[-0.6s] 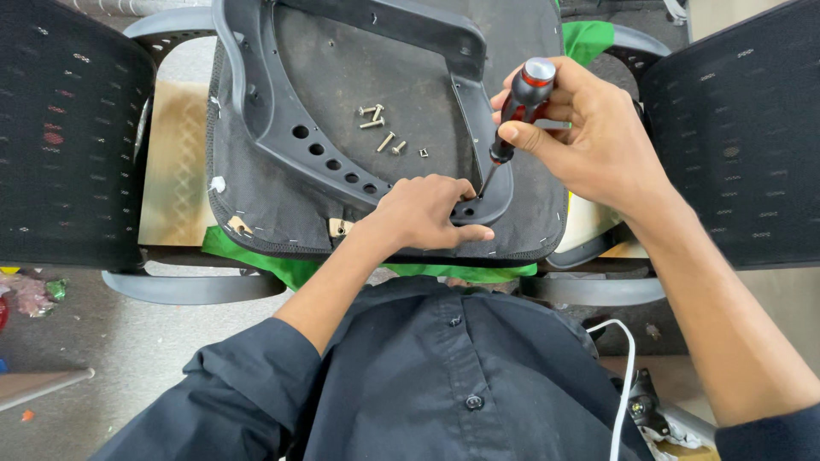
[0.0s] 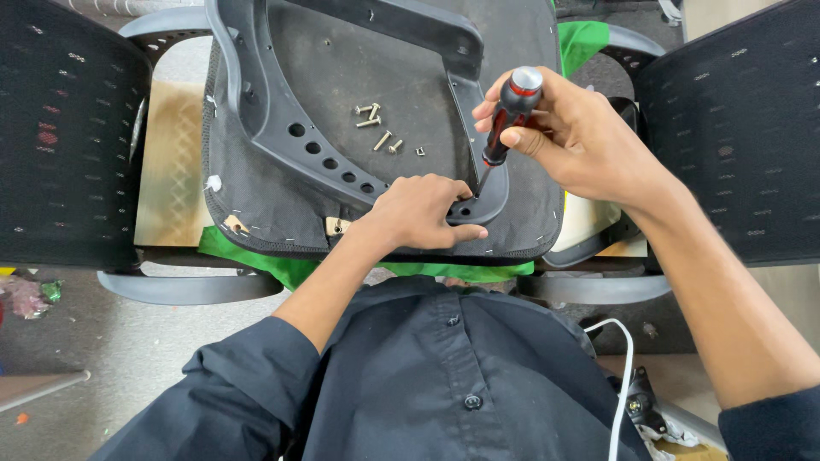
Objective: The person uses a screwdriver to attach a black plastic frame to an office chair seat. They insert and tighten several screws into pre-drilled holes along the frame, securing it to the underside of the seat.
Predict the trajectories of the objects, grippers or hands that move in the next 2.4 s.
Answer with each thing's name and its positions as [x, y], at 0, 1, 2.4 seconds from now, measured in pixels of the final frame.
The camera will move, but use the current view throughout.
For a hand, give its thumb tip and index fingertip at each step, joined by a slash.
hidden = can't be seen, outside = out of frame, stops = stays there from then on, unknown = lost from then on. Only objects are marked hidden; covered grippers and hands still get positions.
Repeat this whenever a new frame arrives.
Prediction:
red and black screwdriver: [505, 124] [512, 140] [507, 134]
left hand: [482, 238]/[461, 198] [482, 237]/[442, 209] [484, 236]/[447, 207]
right hand: [506, 136]/[494, 104] [494, 107]/[510, 137] [553, 58]/[516, 116]

